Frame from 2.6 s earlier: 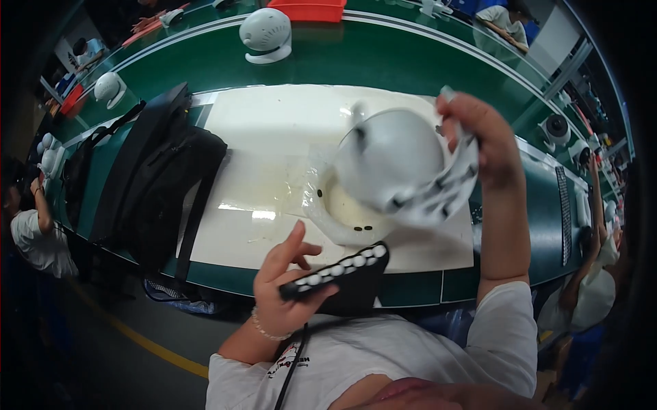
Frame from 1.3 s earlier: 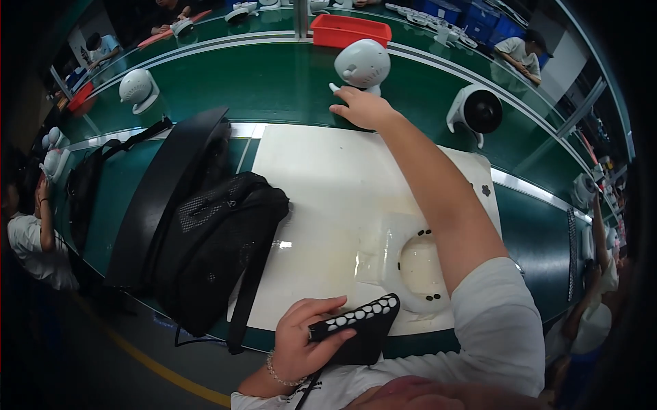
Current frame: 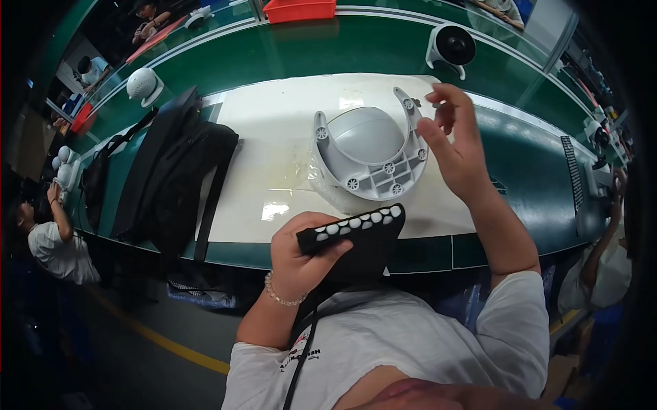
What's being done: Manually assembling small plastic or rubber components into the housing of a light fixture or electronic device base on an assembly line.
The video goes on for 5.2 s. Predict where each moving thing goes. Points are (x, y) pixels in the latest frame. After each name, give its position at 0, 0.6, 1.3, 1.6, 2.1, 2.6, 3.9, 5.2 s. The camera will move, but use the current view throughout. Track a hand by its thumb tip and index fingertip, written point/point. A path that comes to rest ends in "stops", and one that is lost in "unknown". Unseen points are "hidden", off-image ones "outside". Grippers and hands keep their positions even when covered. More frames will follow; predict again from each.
black sheet of adhesive rubber pads: (356, 236) (363, 255) (369, 243) (367, 244) (366, 242) (370, 239) (367, 241) (384, 230)
small black rubber pad: hidden hidden (376, 204) (386, 245) (420, 229) (407, 246) (426, 244) (452, 131)
left hand: (349, 245)/(340, 229) (368, 243)/(366, 224) (363, 240)/(359, 231) (367, 240)/(362, 232) (364, 242)/(356, 238) (370, 243)/(357, 239) (367, 242)/(343, 248) (367, 224)/(357, 208)
right hand: (419, 128)/(423, 97) (377, 250)/(378, 245) (377, 231)/(373, 212) (384, 253)/(378, 249) (391, 243)/(404, 236) (387, 246)/(389, 237) (390, 244)/(406, 249) (423, 189)/(436, 136)

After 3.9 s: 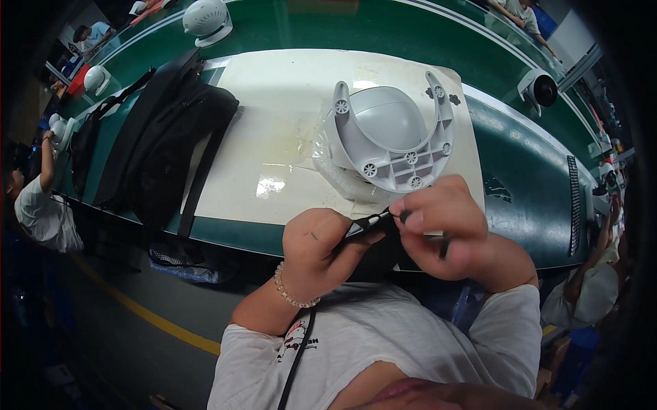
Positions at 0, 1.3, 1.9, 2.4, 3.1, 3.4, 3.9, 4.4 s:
black sheet of adhesive rubber pads: (375, 234) (390, 222) (390, 220) (389, 220) (387, 220) (392, 216) (394, 214) (395, 212)
small black rubber pad: (404, 216) hidden (414, 182) (420, 184) (413, 185) stops
small black rubber pad: (443, 248) (486, 130) (444, 130) (460, 136) (437, 186) (457, 151) (443, 151) (444, 150)
left hand: (371, 234)/(345, 238) (372, 213)/(364, 195) (372, 212)/(364, 196) unknown
right hand: (401, 241)/(426, 253) (440, 185)/(471, 131) (426, 187)/(445, 136) (427, 198)/(453, 141) (432, 216)/(416, 194) (435, 197)/(438, 167) (450, 153)/(448, 149) (455, 163)/(457, 156)

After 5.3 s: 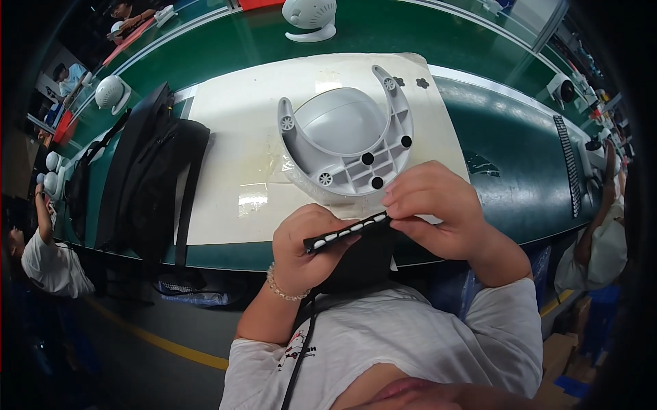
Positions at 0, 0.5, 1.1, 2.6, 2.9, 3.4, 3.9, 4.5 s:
white round fan with U-shaped base: (345, 133) (345, 133) (345, 133) (334, 134) (337, 136) (319, 143) (347, 136) (346, 134)
black sheet of adhesive rubber pads: (356, 241) (360, 235) (358, 230) (356, 243) (364, 228) stops
left hand: (353, 236)/(350, 222) (348, 236)/(337, 230) (347, 233)/(336, 227) (345, 217)/(345, 208) stops
right hand: (395, 223)/(394, 210) (407, 213)/(422, 182) (407, 222)/(441, 225) (349, 202)/(302, 193) (321, 133)/(296, 64) (325, 128)/(288, 88) (411, 81)/(408, 82) (402, 100)/(401, 84)

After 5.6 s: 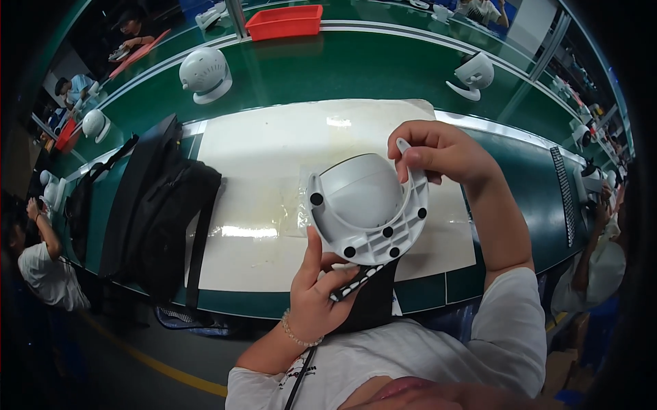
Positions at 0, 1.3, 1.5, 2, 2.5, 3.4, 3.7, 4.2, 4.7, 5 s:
white round fan with U-shaped base: (364, 203) (435, 63) stops
white round fan with U-shaped base: (473, 74) (496, 82) (484, 93) (363, 194) (365, 206) stops
left hand: (357, 279)/(355, 271) (350, 298)/(348, 283) (356, 291)/(351, 279) (358, 286)/(351, 278) (351, 285)/(340, 276) (359, 288)/(337, 288) (362, 292)/(339, 291) (361, 289)/(344, 280) (362, 288)/(348, 282) (362, 286)/(351, 276)
right hand: (406, 151)/(390, 155) (479, 97)/(483, 92) (493, 89)/(496, 89) (403, 156)/(391, 153) (392, 276)/(393, 259) (404, 283)/(409, 281) (392, 282)/(391, 272) (395, 284)/(396, 289) (375, 311)/(374, 322) (390, 280)/(407, 284)

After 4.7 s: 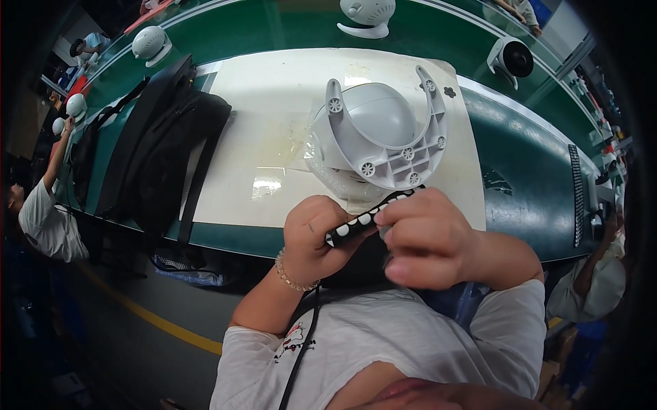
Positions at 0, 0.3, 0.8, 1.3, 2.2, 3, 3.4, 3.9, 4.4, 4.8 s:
white round fan with U-shaped base: (381, 130) (381, 130) (365, 129) (365, 133) (374, 132) stops
black sheet of adhesive rubber pads: (368, 228) (365, 229) (370, 227) (380, 221) (380, 219) (379, 217) (378, 219) (372, 222) stops
left hand: (367, 232)/(353, 219) (368, 229)/(357, 214) (377, 222)/(362, 205) (374, 219)/(358, 204) (373, 217)/(356, 206) (372, 216)/(353, 209) (372, 216)/(351, 210) (378, 230)/(364, 208) (377, 230)/(357, 210) (376, 229)/(364, 205)
right hand: (380, 252)/(380, 256) (401, 216)/(424, 206) (383, 173)/(374, 121) (371, 125)/(373, 47) (426, 141)/(427, 136) (415, 154)/(416, 151) (415, 186)/(415, 155) (403, 217)/(406, 199) (404, 212)/(412, 208) (396, 227)/(393, 227)

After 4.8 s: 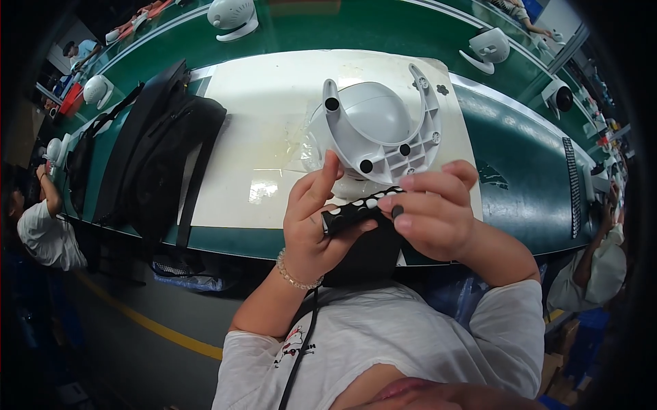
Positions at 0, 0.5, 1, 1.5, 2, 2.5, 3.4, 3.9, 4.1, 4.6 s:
white round fan with U-shaped base: (373, 127) (373, 128) (374, 126) (373, 126) (375, 127) (375, 126) (379, 127) (407, 47) (431, 21) (444, 28)
black sheet of adhesive rubber pads: (365, 219) (366, 217) (374, 214) (375, 213) (375, 214) (376, 213) (375, 219) (375, 226) (378, 225) (381, 236)
left hand: (374, 226)/(362, 203) (364, 220)/(358, 204) (374, 222)/(361, 204) (372, 221)/(361, 199) (373, 220)/(357, 205) (372, 221)/(350, 211) (371, 228)/(342, 212) (369, 236)/(344, 217) (371, 237)/(352, 216) (371, 258)/(362, 233)
right hand: (394, 223)/(391, 222) (370, 258)/(364, 271) (427, 175)/(446, 117) (445, 162)/(470, 120) (445, 142)/(461, 105) (455, 142)/(463, 111) (439, 91)/(428, 71) (443, 25)/(433, 31) (428, 44)/(429, 40) (398, 47)/(401, 50)

